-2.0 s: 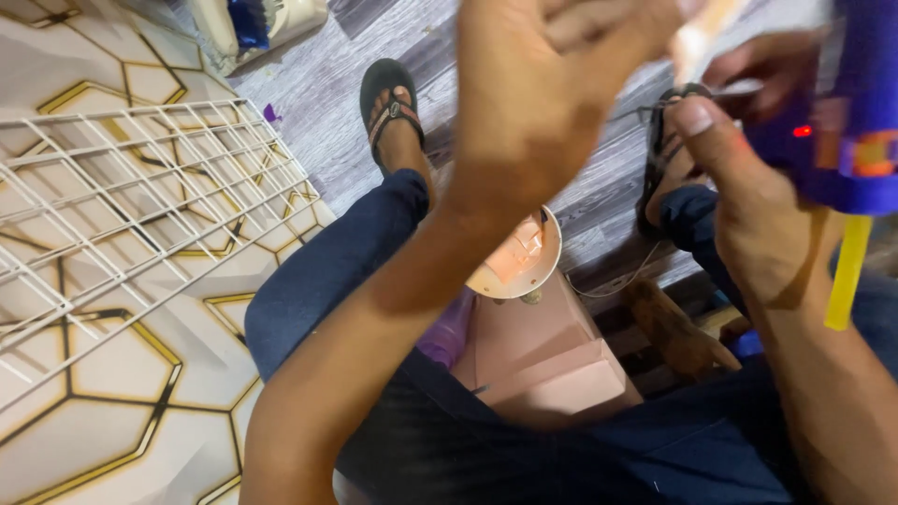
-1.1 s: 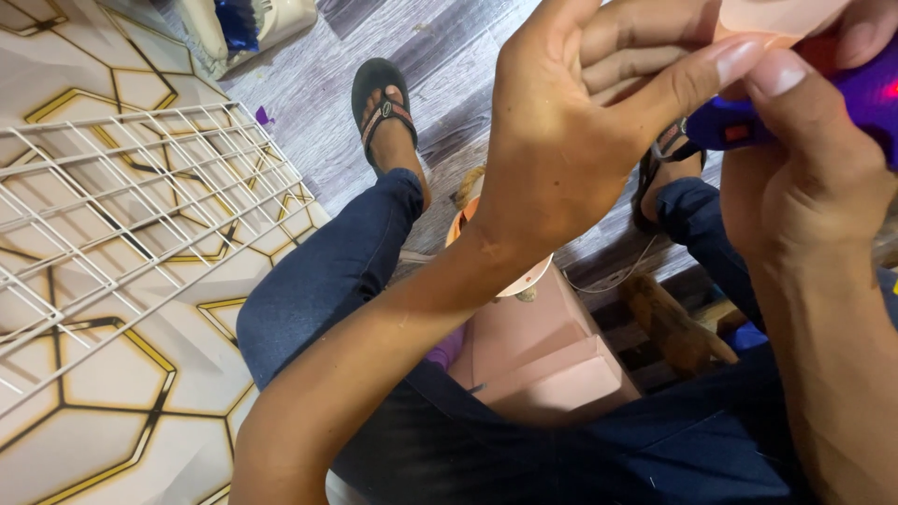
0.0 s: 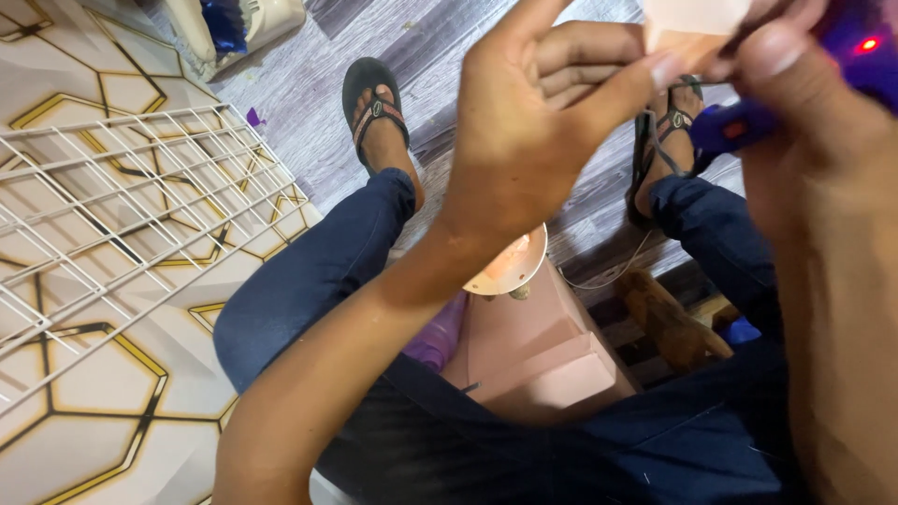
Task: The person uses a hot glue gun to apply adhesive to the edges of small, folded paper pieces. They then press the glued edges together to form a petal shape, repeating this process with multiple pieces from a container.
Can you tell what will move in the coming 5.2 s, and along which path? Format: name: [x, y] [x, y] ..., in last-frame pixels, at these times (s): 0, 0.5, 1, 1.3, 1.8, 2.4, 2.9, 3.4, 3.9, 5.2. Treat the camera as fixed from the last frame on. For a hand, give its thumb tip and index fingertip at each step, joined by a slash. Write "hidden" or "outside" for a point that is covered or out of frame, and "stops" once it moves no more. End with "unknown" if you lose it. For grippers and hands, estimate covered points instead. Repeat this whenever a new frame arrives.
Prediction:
purple hot glue gun: [859, 49] [852, 76] [848, 92] [809, 105] [781, 106] [836, 59] [739, 75] [765, 91] [760, 99] [772, 91]
peach paper piece: [693, 28] [521, 212] [520, 228] hidden hidden hidden hidden hidden hidden hidden
peach paper piece: hidden hidden hidden hidden hidden hidden [566, 151] [708, 33] hidden hidden
left hand: [681, 65]/[654, 27] [514, 212]/[513, 195] [518, 300]/[512, 244] [489, 274]/[489, 250] [500, 238]/[516, 218] [505, 223]/[506, 236] [584, 97]/[587, 75] [680, 19]/[699, 5] outside [486, 144]/[475, 126]

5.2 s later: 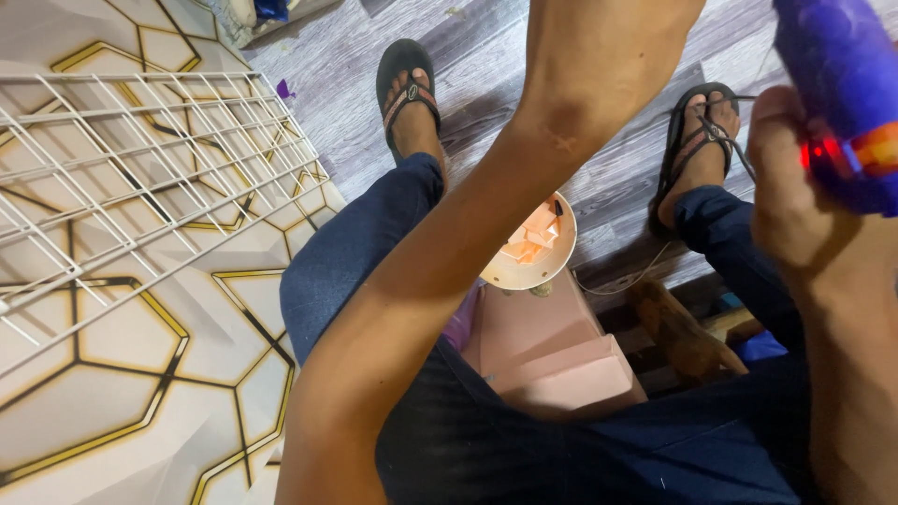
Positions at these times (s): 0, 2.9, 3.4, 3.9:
purple hot glue gun: [849, 112] [889, 97] [867, 92] [852, 111]
right hand: [771, 106]/[782, 177] [794, 75]/[835, 71] [802, 90]/[799, 76] [776, 105]/[799, 43]

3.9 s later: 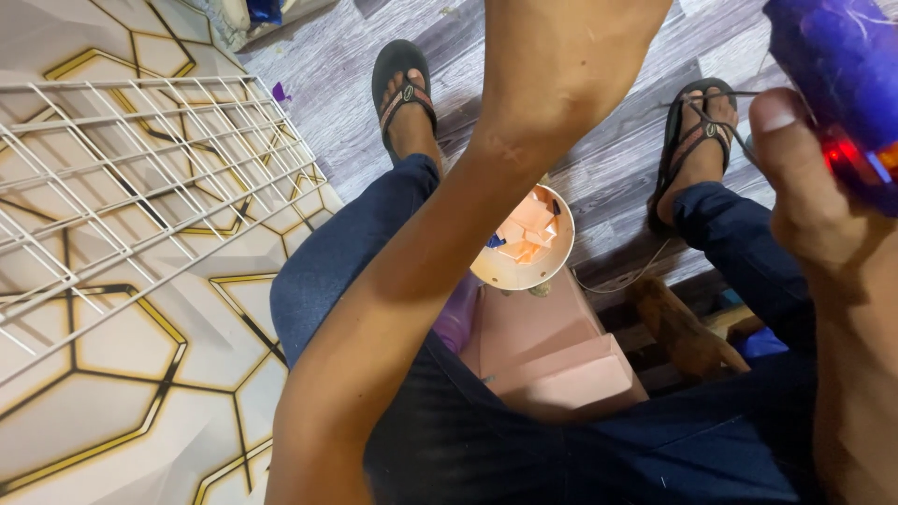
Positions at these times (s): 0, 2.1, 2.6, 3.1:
purple hot glue gun: [849, 105] [829, 138] [821, 138] [815, 136]
peach paper piece: hidden [812, 30] [757, 33] [768, 34]
right hand: [772, 100]/[795, 36] [864, 60]/[860, 15] [842, 61]/[841, 28] [847, 72]/[888, 64]

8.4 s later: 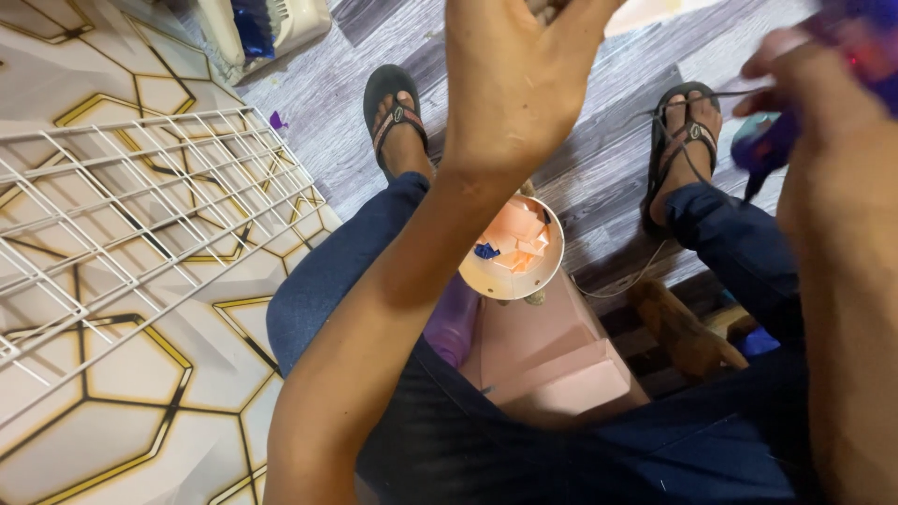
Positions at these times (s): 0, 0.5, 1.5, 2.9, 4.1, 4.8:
purple hot glue gun: [859, 56] [813, 109] [897, 71] outside [769, 109] [742, 73]
peach paper piece: [657, 11] [739, 19] [770, 14] [737, 10] outside outside
left hand: outside/[535, 3] outside [735, 46]/outside [703, 4]/outside outside outside
right hand: [776, 42]/[770, 60] [828, 22]/[846, 21] [816, 32]/[857, 29] [798, 37]/[804, 43] [706, 107]/[708, 136] [687, 94]/[710, 118]

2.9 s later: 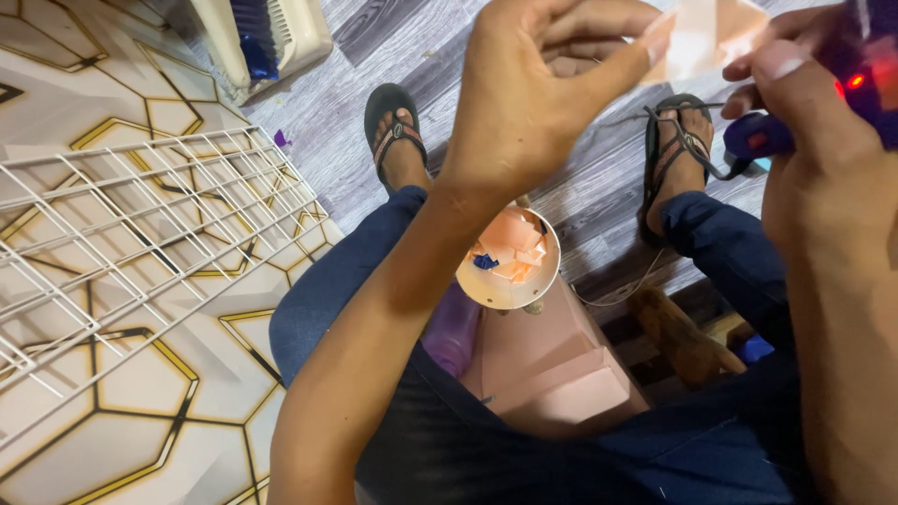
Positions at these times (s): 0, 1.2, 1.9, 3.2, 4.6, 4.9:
purple hot glue gun: [863, 77] [741, 128] [718, 93] [840, 105] outside [861, 60]
peach paper piece: [706, 38] outside [617, 9] [714, 19] [736, 21] [717, 49]
left hand: [668, 37]/[657, 27] outside outside [688, 44]/outside [710, 86]/[692, 10] [695, 104]/[686, 82]
right hand: [767, 61]/[774, 66] [684, 126]/[687, 153] [668, 113]/[691, 135] [692, 75]/[726, 35] [723, 68]/[791, 73] [719, 85]/[770, 90]

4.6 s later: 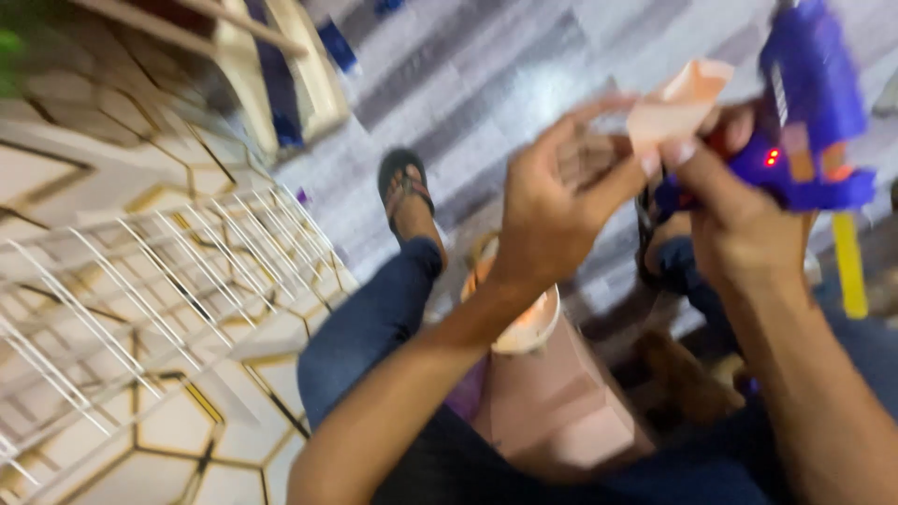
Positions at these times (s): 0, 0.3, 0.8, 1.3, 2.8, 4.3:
purple hot glue gun: [807, 126] [780, 135] [729, 137] [783, 120] [694, 144] [803, 102]
peach paper piece: [673, 109] [664, 128] [614, 132] hidden hidden hidden
left hand: [654, 161]/[636, 103] [649, 172]/[642, 154] [613, 156]/[598, 152] [520, 277]/[509, 272] [505, 278]/[513, 275] [637, 219]/[610, 126]
right hand: [672, 142]/[726, 145] [671, 155]/[713, 158] [638, 153]/[673, 157] [686, 133]/[712, 142] [609, 173]/[644, 175] [681, 128]/[738, 120]

